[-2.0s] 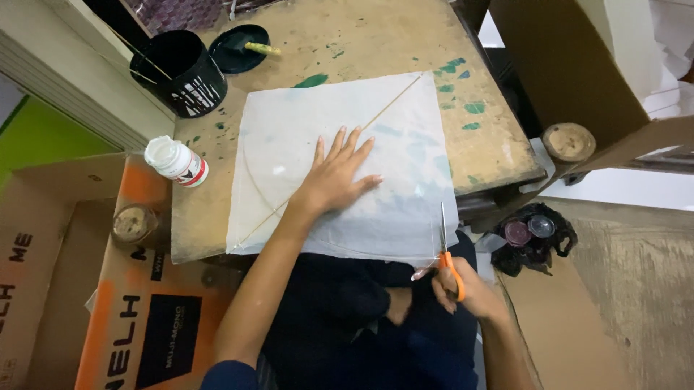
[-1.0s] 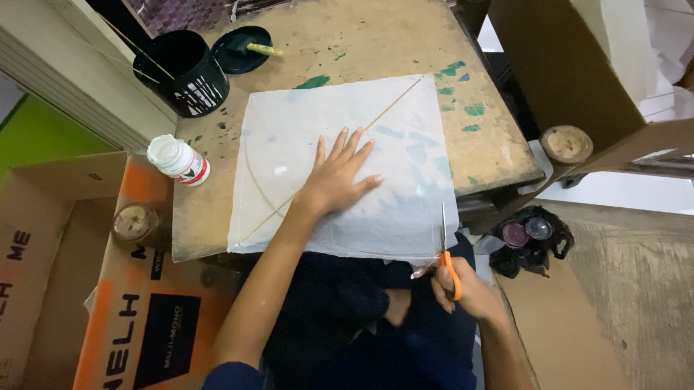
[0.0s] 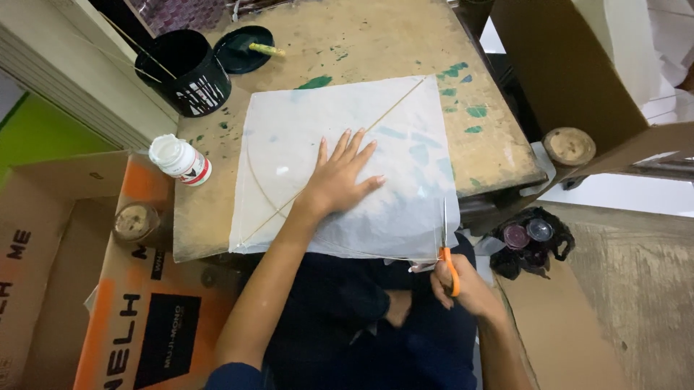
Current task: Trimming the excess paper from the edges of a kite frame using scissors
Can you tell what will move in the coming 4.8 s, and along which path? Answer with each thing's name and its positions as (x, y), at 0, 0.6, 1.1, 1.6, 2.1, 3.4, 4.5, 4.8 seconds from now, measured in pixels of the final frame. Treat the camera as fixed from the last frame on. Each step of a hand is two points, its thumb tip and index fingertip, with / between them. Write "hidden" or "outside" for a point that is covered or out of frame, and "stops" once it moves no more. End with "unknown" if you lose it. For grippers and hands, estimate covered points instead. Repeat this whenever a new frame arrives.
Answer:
left hand: (381, 177)/(370, 143) (383, 178)/(371, 143) (386, 177)/(374, 146) (386, 178)/(374, 146) (386, 178)/(373, 146) (381, 194)/(372, 155) (409, 202)/(407, 165) (409, 201)/(408, 165)
right hand: (438, 261)/(437, 286) (440, 259)/(429, 280) (433, 257)/(446, 287) (439, 246)/(451, 278) (435, 244)/(448, 280) (439, 264)/(436, 298) (434, 259)/(413, 270) (432, 259)/(412, 273)

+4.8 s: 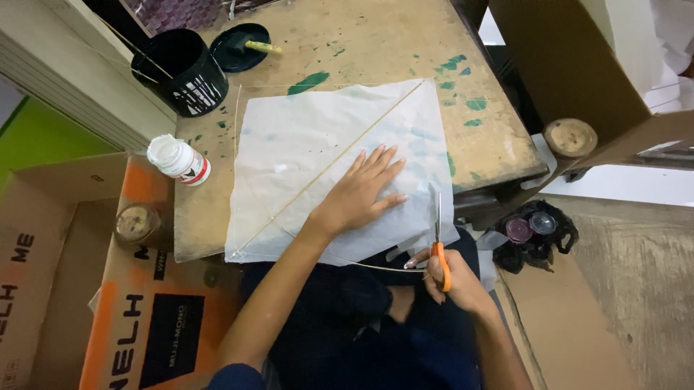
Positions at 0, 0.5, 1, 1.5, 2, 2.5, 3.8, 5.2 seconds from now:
right hand: (431, 255)/(412, 269) (427, 254)/(410, 268) (433, 256)/(410, 268) (431, 258)/(414, 270) (439, 256)/(416, 270) (435, 256)/(417, 272) (429, 249)/(416, 264) (432, 240)/(422, 259)

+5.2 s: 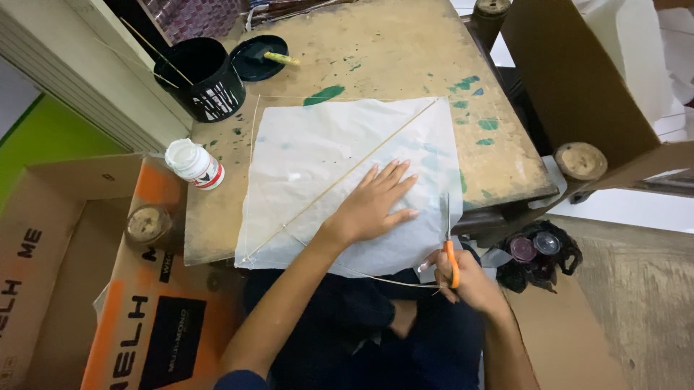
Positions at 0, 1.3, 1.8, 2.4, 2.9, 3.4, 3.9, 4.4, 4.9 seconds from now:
orange-handled scissors: (449, 245) (451, 253) (450, 256) (448, 255) (447, 249) (450, 263) stops
left hand: (418, 213)/(417, 177) (412, 229)/(413, 188) (396, 202)/(393, 161) (394, 204)/(390, 165) (395, 205)/(391, 167) (404, 218)/(395, 167) (412, 224)/(409, 180) stops
right hand: (441, 251)/(429, 270) (445, 262)/(427, 274) (446, 263)/(427, 283) (442, 260)/(427, 287) (442, 254)/(429, 288) (444, 271)/(427, 289) (440, 273)/(429, 292) (443, 270)/(433, 288) (441, 269)/(427, 284)

